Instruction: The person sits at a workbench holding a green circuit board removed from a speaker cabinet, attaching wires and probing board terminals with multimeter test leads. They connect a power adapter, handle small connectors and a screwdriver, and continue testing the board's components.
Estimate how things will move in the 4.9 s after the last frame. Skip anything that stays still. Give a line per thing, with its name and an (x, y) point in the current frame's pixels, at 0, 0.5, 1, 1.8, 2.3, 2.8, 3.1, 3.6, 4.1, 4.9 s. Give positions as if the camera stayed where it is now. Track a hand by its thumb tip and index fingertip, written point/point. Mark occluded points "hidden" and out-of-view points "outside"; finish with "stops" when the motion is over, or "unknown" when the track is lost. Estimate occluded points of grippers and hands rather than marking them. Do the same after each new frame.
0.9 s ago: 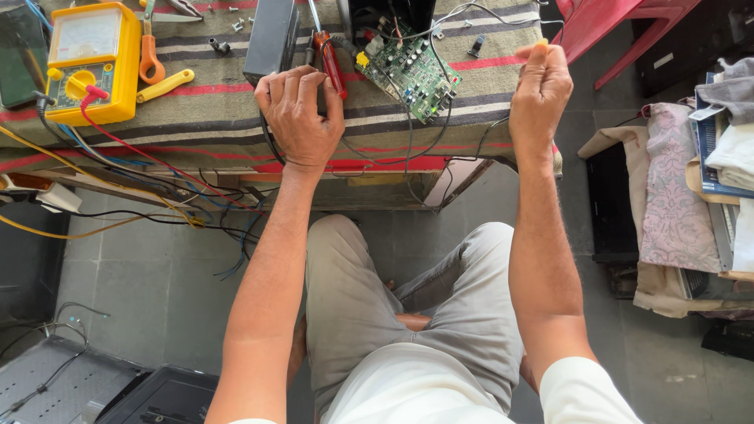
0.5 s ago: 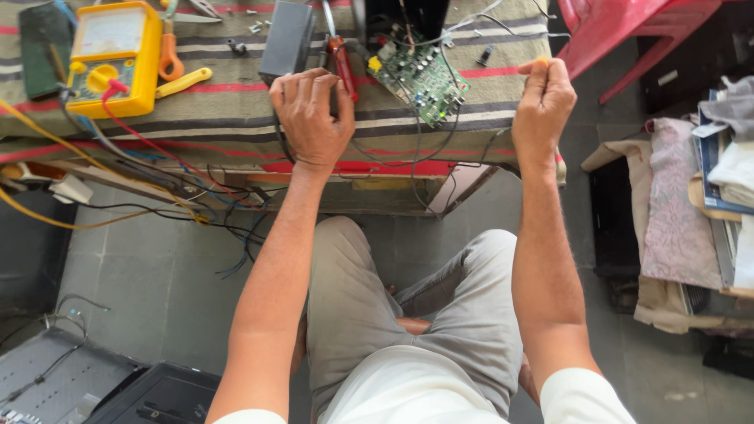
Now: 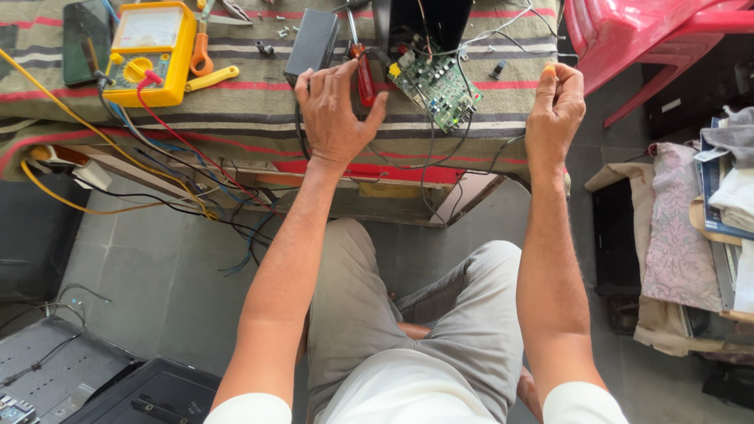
thin black cable with metal plug: (508, 143) (508, 141) (516, 136) (436, 238) (457, 226) (466, 234) (470, 237) (464, 245) (456, 238) (454, 236)
left hand: (382, 93)/(356, 62) (375, 94)/(355, 55) (372, 131)/(361, 115) (432, 244)/(439, 241) (450, 234)/(454, 229) (465, 245)/(467, 234) (468, 249)/(469, 235) (455, 253)/(456, 239) (448, 245)/(447, 236) (448, 244)/(444, 237)
right hand: (549, 67)/(544, 73) (550, 67)/(545, 69) (558, 74)/(545, 70) (449, 235)/(439, 226) (486, 230)/(474, 220) (487, 233)/(482, 227) (492, 229)/(484, 232) (512, 219)/(500, 247) (477, 255)/(502, 220) (466, 259)/(468, 239)

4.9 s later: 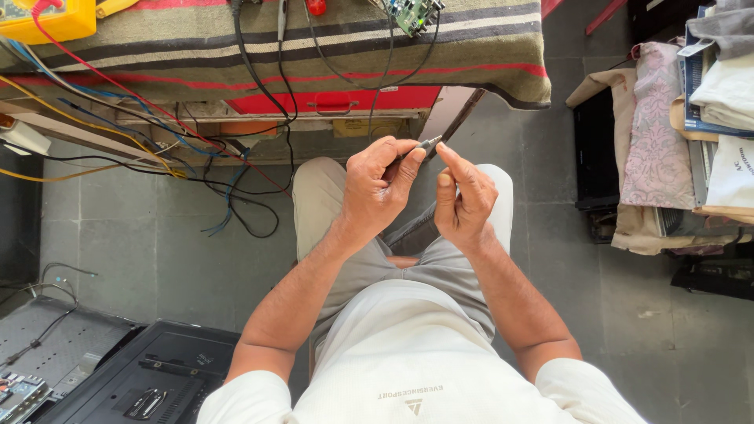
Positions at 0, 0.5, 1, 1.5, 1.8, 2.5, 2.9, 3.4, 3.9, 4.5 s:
thin black cable with metal plug: (429, 144) (430, 145) (433, 146) (432, 146) (430, 147) (349, 87) (336, 90) (328, 94) (323, 38) outside
left hand: (423, 153)/(419, 147) (425, 154)/(422, 150) (427, 155)/(424, 151) (428, 155)/(425, 153) (424, 156)/(421, 152) (341, 104)/(347, 101) (325, 108)/(334, 101) (322, 110)/(328, 101) (323, 54)/(321, 44) outside
right hand: (444, 169)/(444, 146) (444, 168)/(443, 145) (445, 171)/(443, 146) (445, 170)/(441, 146) (445, 167)/(456, 132) (491, 81)/(486, 75) (385, 68)/(387, 64) (346, 24)/(348, 24) (344, 60)/(359, 66) outside

